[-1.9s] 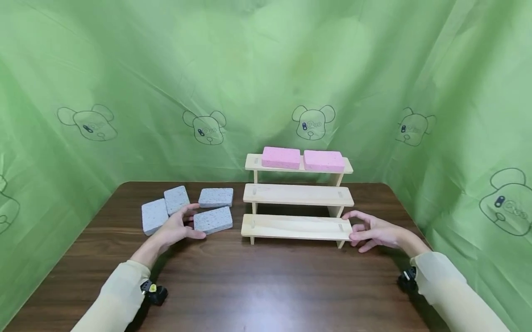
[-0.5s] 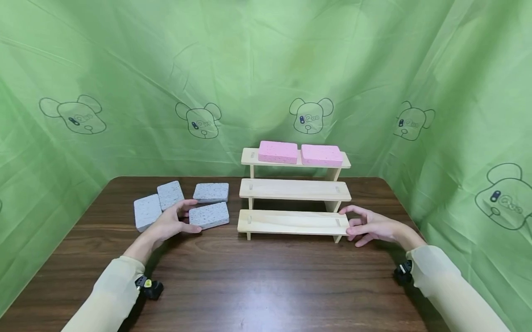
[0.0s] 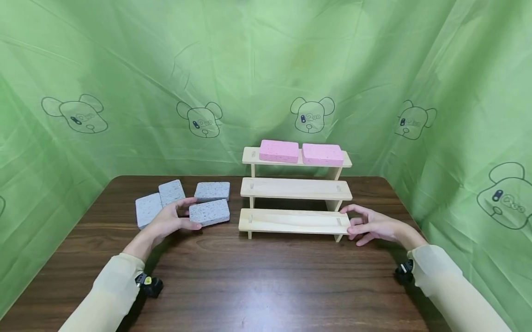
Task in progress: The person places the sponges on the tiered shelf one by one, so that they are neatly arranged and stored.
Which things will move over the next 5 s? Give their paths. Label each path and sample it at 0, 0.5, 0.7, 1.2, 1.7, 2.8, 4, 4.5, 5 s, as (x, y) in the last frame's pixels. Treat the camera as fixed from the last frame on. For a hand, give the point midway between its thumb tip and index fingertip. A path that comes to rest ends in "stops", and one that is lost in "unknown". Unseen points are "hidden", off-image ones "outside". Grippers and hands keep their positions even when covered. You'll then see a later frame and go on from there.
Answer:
blue speckled sponge: (209, 213) (211, 211) (214, 208) (224, 199) (225, 200) (263, 176) (306, 177) (312, 181) (317, 185)
left hand: (196, 213) (199, 210) (199, 208) (210, 197) (217, 193) (248, 177) (294, 175) (302, 178) (309, 182)

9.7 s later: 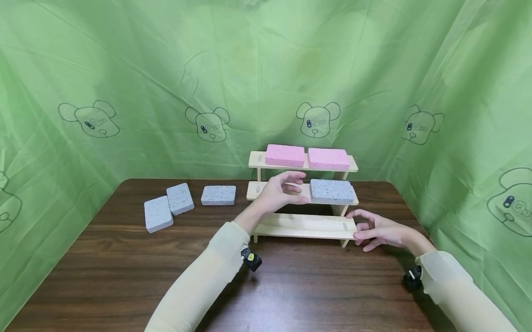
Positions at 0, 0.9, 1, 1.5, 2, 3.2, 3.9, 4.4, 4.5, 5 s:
left hand: (306, 188) (215, 168) (211, 168) (200, 178) (209, 190) (213, 199) (216, 199) stops

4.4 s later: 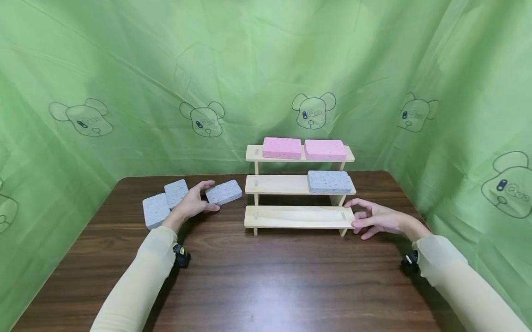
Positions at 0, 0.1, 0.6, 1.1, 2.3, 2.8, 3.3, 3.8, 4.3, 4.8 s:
blue speckled sponge: (224, 192) (224, 192) (226, 192) (226, 192) (223, 191) (223, 187) (228, 179) (249, 182) (269, 181) (277, 184)
left hand: (214, 195) (215, 195) (217, 196) (216, 195) (213, 192) (212, 188) (214, 181) (236, 183) (256, 184) (264, 183)

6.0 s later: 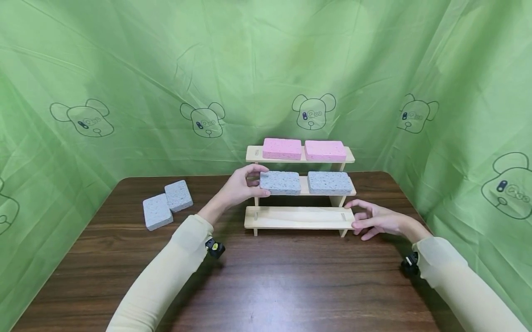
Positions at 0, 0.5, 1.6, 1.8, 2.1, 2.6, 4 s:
left hand: (267, 183) (268, 185) (268, 185) (268, 184) (267, 184) (250, 178) (154, 203)

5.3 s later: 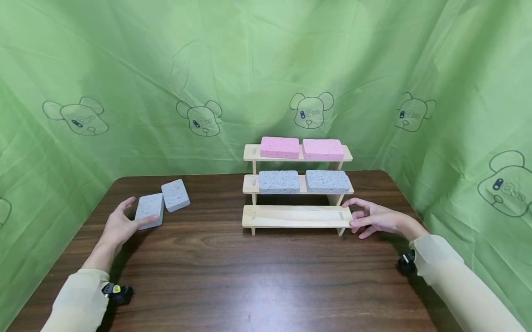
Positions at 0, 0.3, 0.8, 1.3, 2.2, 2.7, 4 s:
blue speckled sponge: (150, 209) (150, 209) (150, 208) (148, 206) (144, 206) (144, 206) (160, 191)

